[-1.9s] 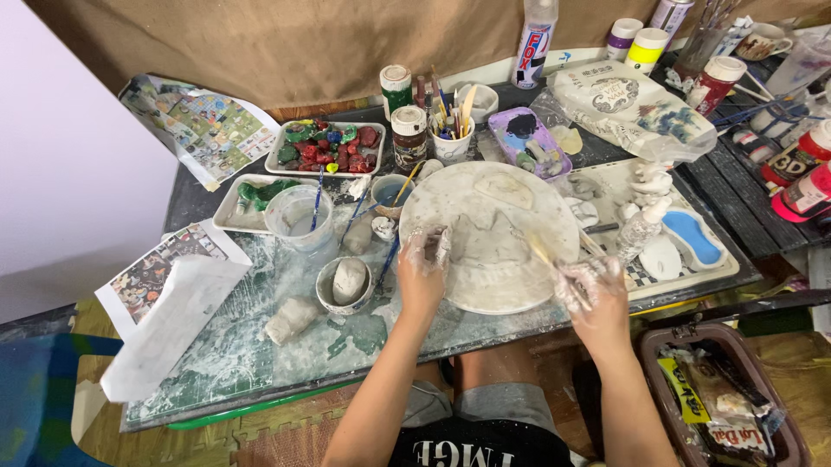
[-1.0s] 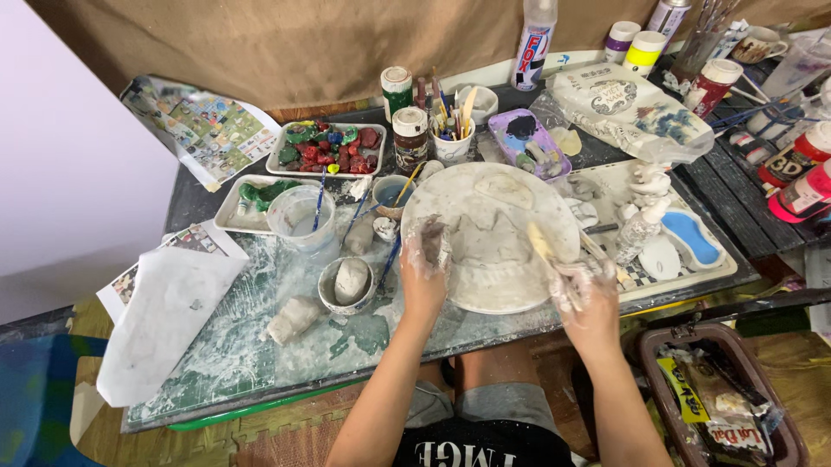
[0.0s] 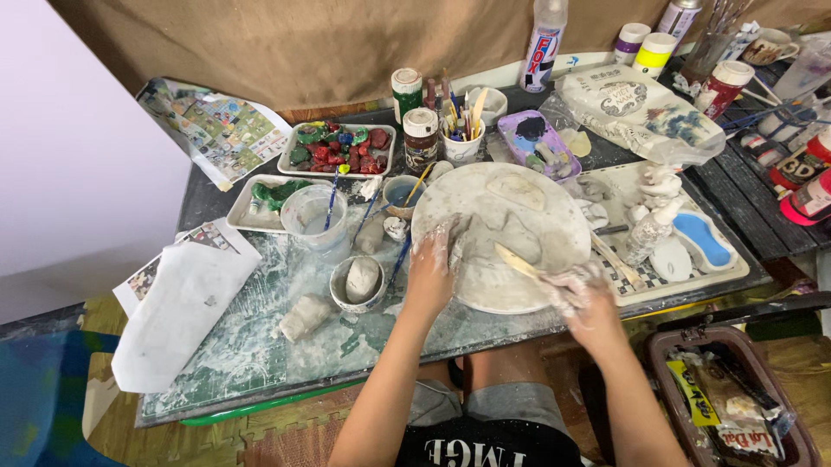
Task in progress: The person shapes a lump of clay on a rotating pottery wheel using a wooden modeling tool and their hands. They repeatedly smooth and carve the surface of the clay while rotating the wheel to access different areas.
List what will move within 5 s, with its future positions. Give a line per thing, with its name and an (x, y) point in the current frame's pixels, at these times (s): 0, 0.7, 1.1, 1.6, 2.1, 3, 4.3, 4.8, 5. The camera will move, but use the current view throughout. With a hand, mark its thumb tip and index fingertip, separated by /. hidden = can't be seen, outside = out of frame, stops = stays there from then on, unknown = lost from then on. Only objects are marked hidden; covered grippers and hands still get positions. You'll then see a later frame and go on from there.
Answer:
wooden modeling tool: (535, 271) (577, 231) (556, 226) (562, 221) stops
left hand: (448, 262)/(449, 222) (474, 259)/(444, 220) (485, 257)/(450, 210) (455, 242)/(435, 215) (443, 267)/(438, 216) (440, 260)/(427, 239) (438, 259)/(423, 235) (442, 259)/(424, 234) (447, 260)/(435, 233)
right hand: (553, 291)/(552, 280) (587, 255)/(587, 235) (548, 250)/(561, 223) (481, 313)/(483, 287) (507, 302)/(519, 276) (491, 276)/(483, 222) (531, 308)/(533, 296) (583, 309)/(592, 311) (575, 321)/(574, 309)

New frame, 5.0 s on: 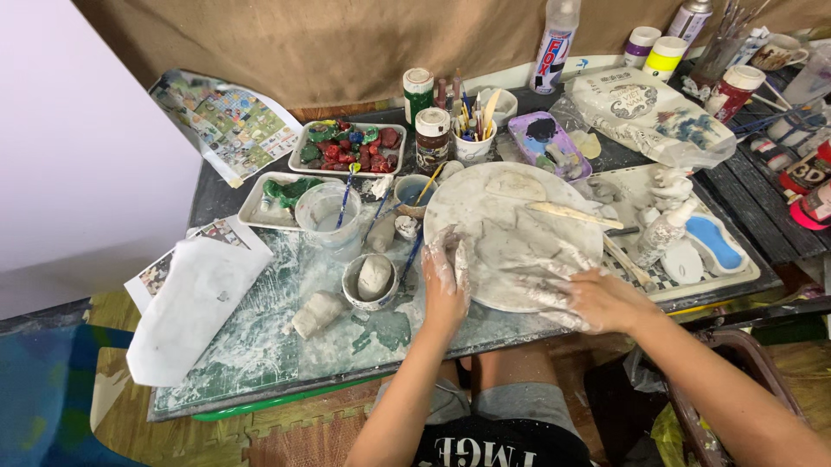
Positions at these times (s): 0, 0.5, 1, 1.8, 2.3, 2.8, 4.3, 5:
wooden modeling tool: (575, 215) (575, 215) (575, 215) (575, 215) (575, 215) (575, 215) (583, 218) (530, 278)
left hand: (462, 255)/(450, 229) (465, 265)/(455, 219) (461, 260)/(454, 217) (457, 267)/(456, 219) (461, 262)/(455, 219) (488, 252)/(441, 214) (463, 242)/(443, 208) (447, 247)/(413, 227)
right hand: (586, 318)/(585, 306) (579, 301)/(573, 293) (574, 319)/(562, 293) (550, 303)/(532, 258) (547, 291)/(532, 255) (559, 292)/(534, 264) (601, 244)/(603, 202) (557, 302)/(541, 279)

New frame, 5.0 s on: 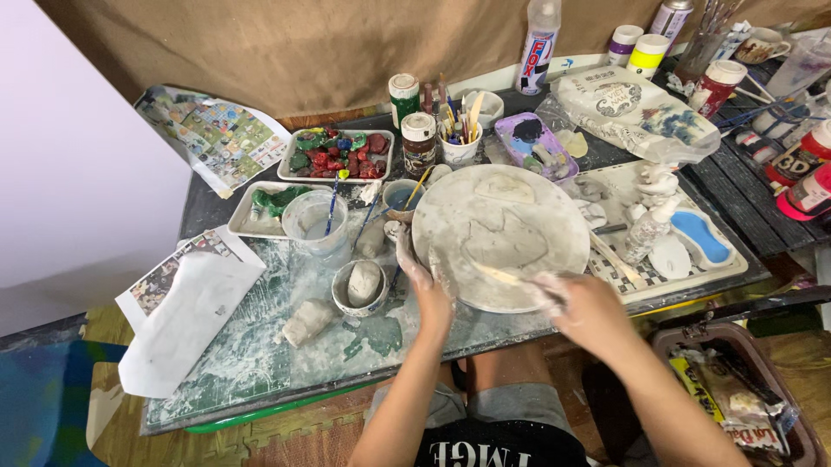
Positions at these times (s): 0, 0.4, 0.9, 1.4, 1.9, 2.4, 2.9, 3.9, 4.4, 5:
wooden modeling tool: (514, 282) (519, 279) (532, 275) (591, 250) (587, 221) (566, 247) (573, 264) (586, 279) (536, 279) (585, 268)
flat clay slab with pointed ears: (505, 240) (505, 240) (505, 240) (505, 240) (505, 240) (505, 240) (515, 232) (522, 228) stops
small half-round clay piece: (506, 189) (506, 189) (506, 189) (506, 189) (506, 189) (506, 189) (481, 184) (461, 203) stops
left hand: (433, 251)/(399, 233) (432, 253)/(401, 233) (430, 251)/(403, 228) (429, 243)/(407, 217) (428, 244)/(406, 220) (429, 245)/(407, 223) (463, 284)/(411, 267) (495, 284)/(451, 253) (509, 298)/(471, 257) (492, 291)/(463, 252)
right hand: (544, 303)/(528, 281) (544, 293)/(541, 279) (570, 284)/(562, 271) (640, 253)/(611, 243) (624, 241)/(609, 221) (598, 275)/(594, 258) (577, 290)/(579, 265) (584, 305)/(588, 280) (546, 304)/(545, 282) (625, 292)/(616, 266)

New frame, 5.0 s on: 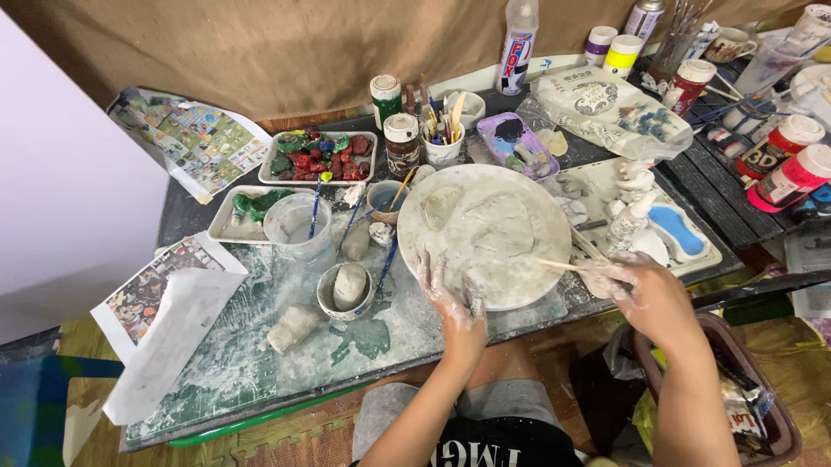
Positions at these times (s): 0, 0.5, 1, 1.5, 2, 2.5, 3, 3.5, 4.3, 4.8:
wooden modeling tool: (566, 266) (589, 244) (542, 246) (532, 234) (536, 233) (545, 237) (557, 269) (596, 248) (524, 230) (510, 200)
flat clay slab with pointed ears: (503, 228) (503, 228) (495, 223) (495, 222) (495, 222) (495, 222) (495, 222) (491, 216) (462, 211) (463, 211)
small half-round clay piece: (441, 205) (441, 205) (433, 214) (433, 216) (433, 216) (433, 216) (433, 216) (430, 221) (466, 260) (473, 261)
left hand: (475, 291)/(445, 254) (461, 283)/(433, 251) (467, 286)/(450, 246) (464, 286)/(466, 231) (467, 286)/(462, 229) (467, 288)/(464, 228) (471, 288)/(469, 229) (473, 274)/(454, 233) (448, 275)/(434, 238) (447, 277)/(435, 238)
right hand: (604, 288)/(595, 263) (632, 256)/(618, 232) (555, 256)/(550, 241) (550, 242)/(537, 229) (545, 242)/(535, 231) (560, 248)/(550, 231) (559, 279)/(559, 261) (605, 250)/(603, 244) (538, 245)/(525, 225) (545, 209)/(510, 195)

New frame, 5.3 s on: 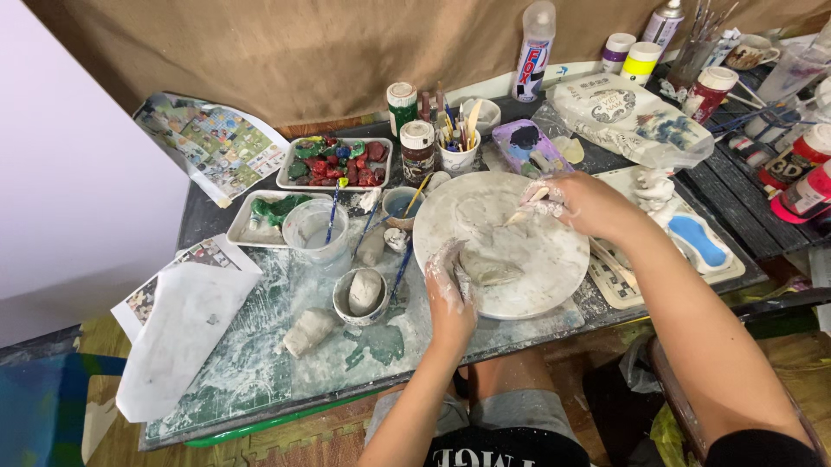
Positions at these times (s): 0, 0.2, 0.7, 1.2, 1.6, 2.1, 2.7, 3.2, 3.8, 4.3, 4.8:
wooden modeling tool: (526, 208) (523, 210) (528, 213) (555, 224) (567, 230) (543, 232) (519, 251) (536, 259) (533, 256) (535, 262) (569, 266)
small half-round clay piece: (490, 269) (490, 269) (490, 269) (490, 269) (490, 269) (490, 269) (499, 273) stops
left hand: (464, 280)/(453, 246) (467, 281)/(452, 246) (471, 285)/(456, 246) (478, 282)/(466, 248) (477, 282)/(463, 249) (481, 276)/(451, 238) (499, 279)/(468, 235) (481, 281)/(452, 237) (482, 291)/(450, 254) (481, 302)/(453, 257) (442, 257)/(439, 249)
right hand: (554, 213)/(527, 196) (552, 222)/(526, 201) (541, 230)/(530, 207) (564, 240)/(556, 214) (578, 245)/(568, 220) (545, 237)/(544, 231) (517, 254)/(523, 250) (537, 271)/(540, 254) (539, 274)/(536, 258) (538, 276)/(537, 260) (575, 279)/(576, 262)

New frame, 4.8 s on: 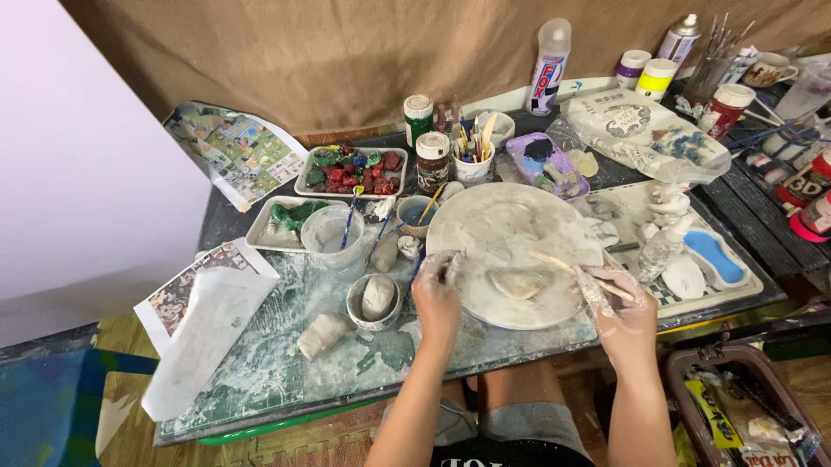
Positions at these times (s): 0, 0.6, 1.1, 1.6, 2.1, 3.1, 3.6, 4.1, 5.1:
wooden modeling tool: (582, 275) (566, 280) (553, 257) (556, 252) (580, 240) (581, 283) (564, 283) (574, 281) (586, 260)
flat clay slab with pointed ears: (491, 233) (487, 241) (492, 245) (492, 245) (492, 245) (492, 245) (492, 245) (492, 245) (505, 258)
small half-round clay piece: (521, 283) (557, 256) (552, 265) (552, 265) (559, 258) (559, 234) (559, 234) (559, 234) (547, 222)
left hand: (455, 263)/(452, 255) (453, 270)/(453, 260) (450, 274)/(450, 255) (453, 274)/(451, 261) (457, 270)/(459, 266) (492, 296)/(489, 288) (488, 294)/(489, 284) (472, 296)/(472, 290) (433, 267)/(430, 253)
right hand: (587, 288)/(588, 271) (586, 292)/(578, 277) (575, 261)/(568, 250) (575, 255)/(569, 242) (601, 247)/(592, 235) (593, 305)/(596, 286) (576, 309)/(580, 289) (586, 310)/(591, 289) (591, 290)/(597, 269)

